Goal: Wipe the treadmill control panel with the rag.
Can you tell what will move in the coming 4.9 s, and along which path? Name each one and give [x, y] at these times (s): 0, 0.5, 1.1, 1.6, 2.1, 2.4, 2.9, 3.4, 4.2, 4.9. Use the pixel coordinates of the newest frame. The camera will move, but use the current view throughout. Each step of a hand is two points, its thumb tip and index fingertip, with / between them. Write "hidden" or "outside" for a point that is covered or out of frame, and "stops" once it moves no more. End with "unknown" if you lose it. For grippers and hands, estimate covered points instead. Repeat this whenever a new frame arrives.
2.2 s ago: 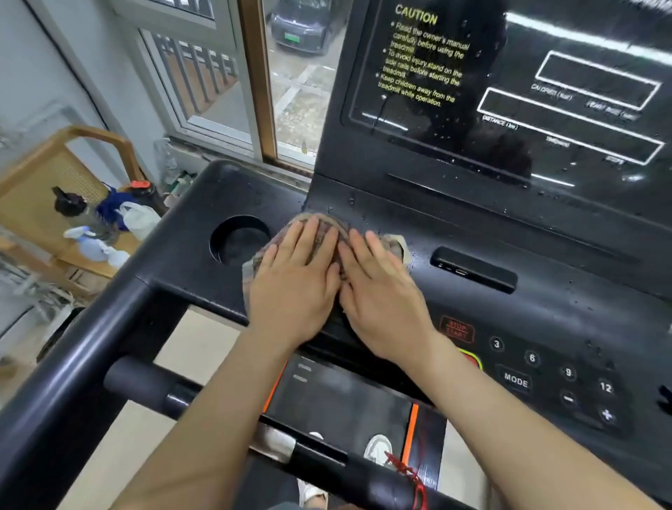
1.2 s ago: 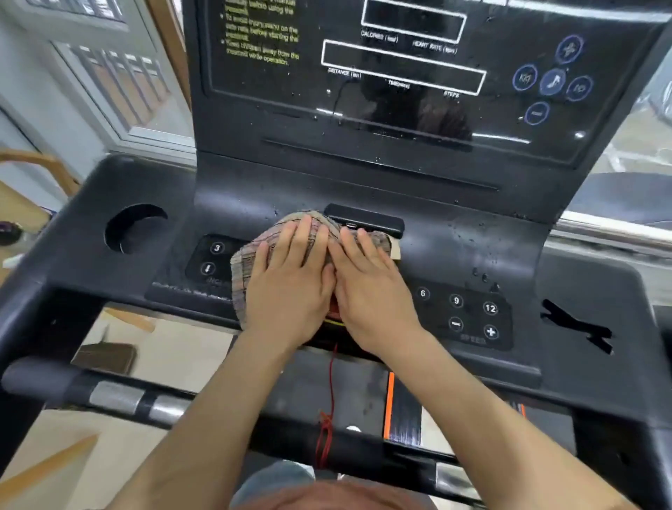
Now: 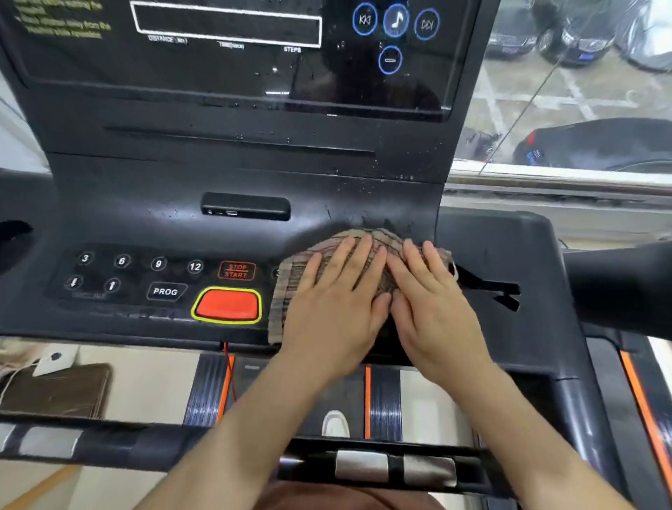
striped cloth rag: [362, 279] [370, 290] [380, 309] [452, 327] [394, 298] [399, 266] [412, 222] [377, 242] [311, 212] [158, 200]
left hand: [381, 291]/[374, 248] [396, 305]/[394, 265] [366, 354]/[368, 307] [419, 301]/[404, 299] [357, 294]/[366, 283] [384, 254]/[385, 221] [403, 234]/[405, 198] [353, 248]/[358, 221] [265, 219]/[268, 174] [101, 226]/[82, 179]
right hand: [396, 286]/[391, 252] [412, 308]/[409, 268] [408, 367]/[403, 313] [516, 256]/[496, 260] [417, 228]/[427, 245] [432, 177]/[446, 168] [447, 117]/[483, 79] [385, 179]/[380, 157] [320, 128]/[324, 130] [44, 122]/[53, 134]

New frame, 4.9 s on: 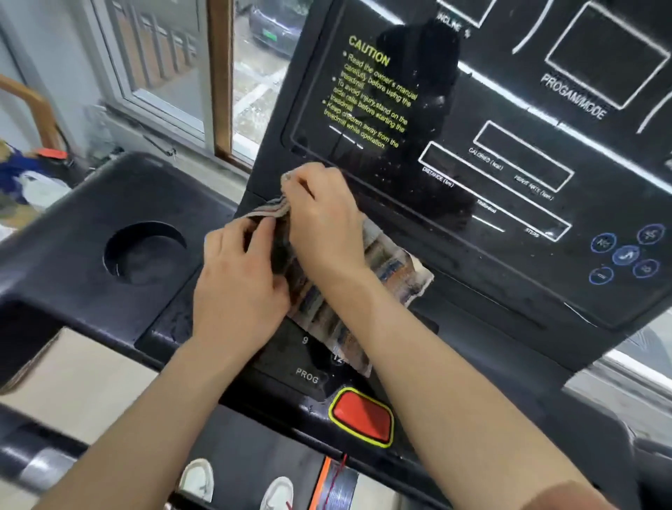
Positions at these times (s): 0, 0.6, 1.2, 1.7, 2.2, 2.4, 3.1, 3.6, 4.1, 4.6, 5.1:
striped cloth rag: [338, 286] [320, 283] [350, 258] [333, 281] [434, 297] [484, 319] [608, 285] [439, 168] [433, 2] outside [288, 247]
left hand: [268, 282]/[268, 228] [273, 281]/[280, 223] [335, 210]/[335, 193] [326, 206]/[333, 201] [409, 263]/[416, 279] [470, 290]/[471, 309] [570, 225]/[560, 221] [295, 210]/[298, 169] [259, 213]/[254, 146] [239, 247]/[237, 198] [170, 294]/[195, 261]
right hand: [288, 183]/[283, 192] [344, 213]/[329, 198] [416, 183]/[405, 177] [348, 214]/[361, 210] [452, 290]/[462, 269] [490, 316]/[503, 297] [569, 236]/[585, 190] [365, 196]/[332, 165] outside outside [210, 248]/[207, 217]

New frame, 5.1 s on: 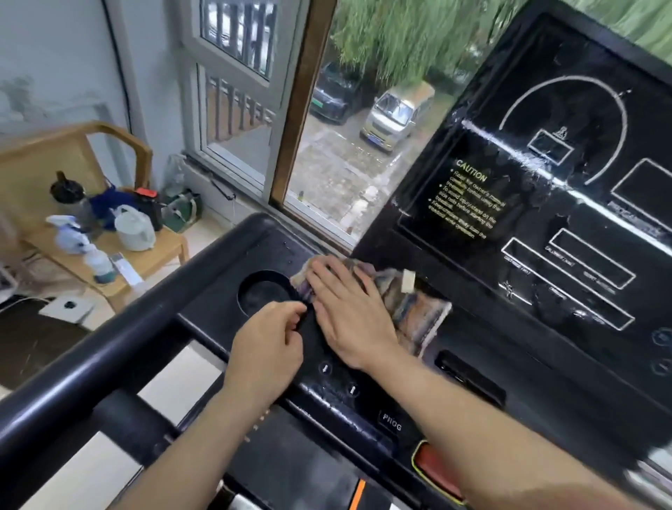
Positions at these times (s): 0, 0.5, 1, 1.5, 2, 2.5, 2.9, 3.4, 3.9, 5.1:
striped cloth rag: [380, 305] [386, 326] [430, 369] [525, 445] [652, 400] [590, 294] [489, 256] [515, 66] [616, 91] outside
left hand: [286, 333]/[307, 308] [302, 334]/[318, 315] [375, 366]/[381, 342] [451, 411]/[452, 386] [533, 380]/[539, 355] [556, 264]/[565, 232] [490, 220]/[500, 188] [508, 143]/[518, 77] [606, 122]/[614, 90] outside
right hand: [319, 299]/[314, 272] [349, 345]/[336, 309] [385, 371]/[366, 338] [469, 454]/[450, 415] outside [588, 297]/[572, 260] [463, 282]/[461, 245] [513, 29]/outside [615, 16]/[608, 54] outside

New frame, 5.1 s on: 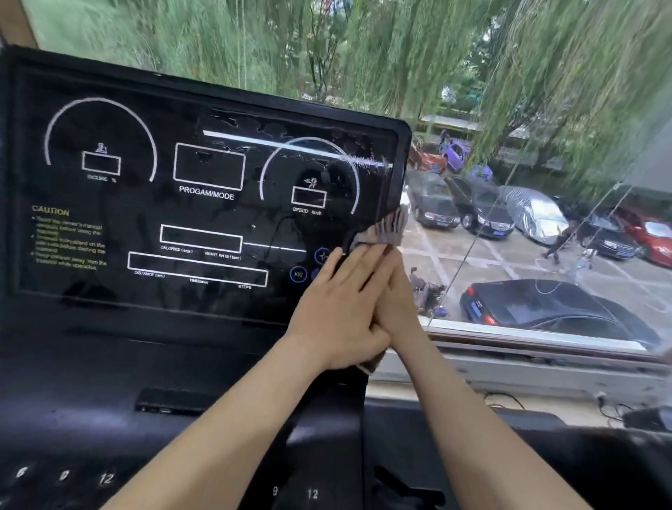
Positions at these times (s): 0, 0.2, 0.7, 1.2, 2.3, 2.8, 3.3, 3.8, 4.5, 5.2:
striped cloth rag: [376, 279] [361, 336] [317, 431] [183, 479] outside outside [9, 428] [17, 424] [33, 411] [89, 313]
left hand: [381, 323]/[391, 252] [362, 378]/[375, 316] [301, 494]/[305, 433] outside/[147, 471] outside outside outside/[7, 375] [10, 334]/[29, 322] [26, 316]/[14, 292] [106, 320]/[64, 282]
right hand: [369, 263]/[371, 252] [360, 319]/[360, 303] [318, 430]/[353, 394] [166, 485]/[217, 436] outside outside [10, 396]/outside [24, 405]/[24, 364] [60, 371]/[40, 331] [115, 324]/[105, 297]

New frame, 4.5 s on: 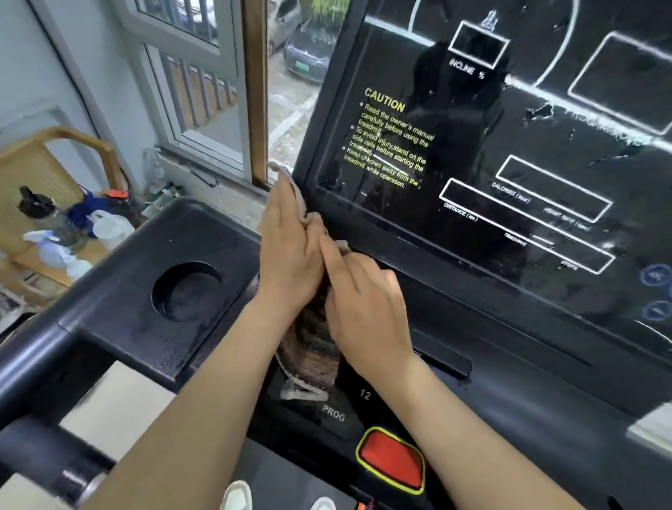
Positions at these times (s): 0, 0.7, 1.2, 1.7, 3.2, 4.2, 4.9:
striped cloth rag: [313, 310] [377, 233] [500, 66] [558, 98] [405, 252] [535, 426] [529, 485]
left hand: [312, 214]/[297, 181] [385, 245]/[357, 190] [506, 85]/[472, 3] [545, 99]/[498, 21] [339, 231]/[339, 228] [502, 414]/[494, 413] [463, 440]/[466, 433]
right hand: [336, 280]/[328, 236] [407, 257]/[398, 221] [565, 75]/[546, 41] [644, 94]/[625, 61] [401, 273]/[396, 261] [525, 441]/[522, 420] [514, 496]/[517, 442]

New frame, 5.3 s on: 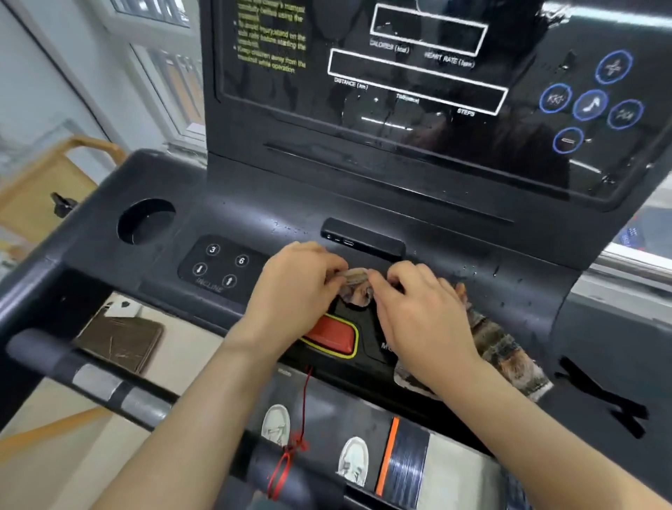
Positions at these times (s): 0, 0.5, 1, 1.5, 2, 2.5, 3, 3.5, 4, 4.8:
striped cloth rag: [446, 336] [447, 331] [462, 340] [470, 342] [489, 326] [503, 256] [523, 198] [621, 58] outside outside
left hand: [341, 276]/[345, 272] [349, 270]/[349, 268] [368, 295]/[365, 284] [374, 297]/[373, 283] [410, 283]/[408, 252] [444, 151]/[457, 137] [537, 157]/[555, 108] outside outside outside
right hand: [383, 309]/[379, 277] [391, 301]/[381, 266] [420, 304]/[404, 266] [427, 301]/[404, 265] [468, 271]/[466, 236] [593, 173]/[605, 170] [548, 158]/[584, 92] outside outside outside

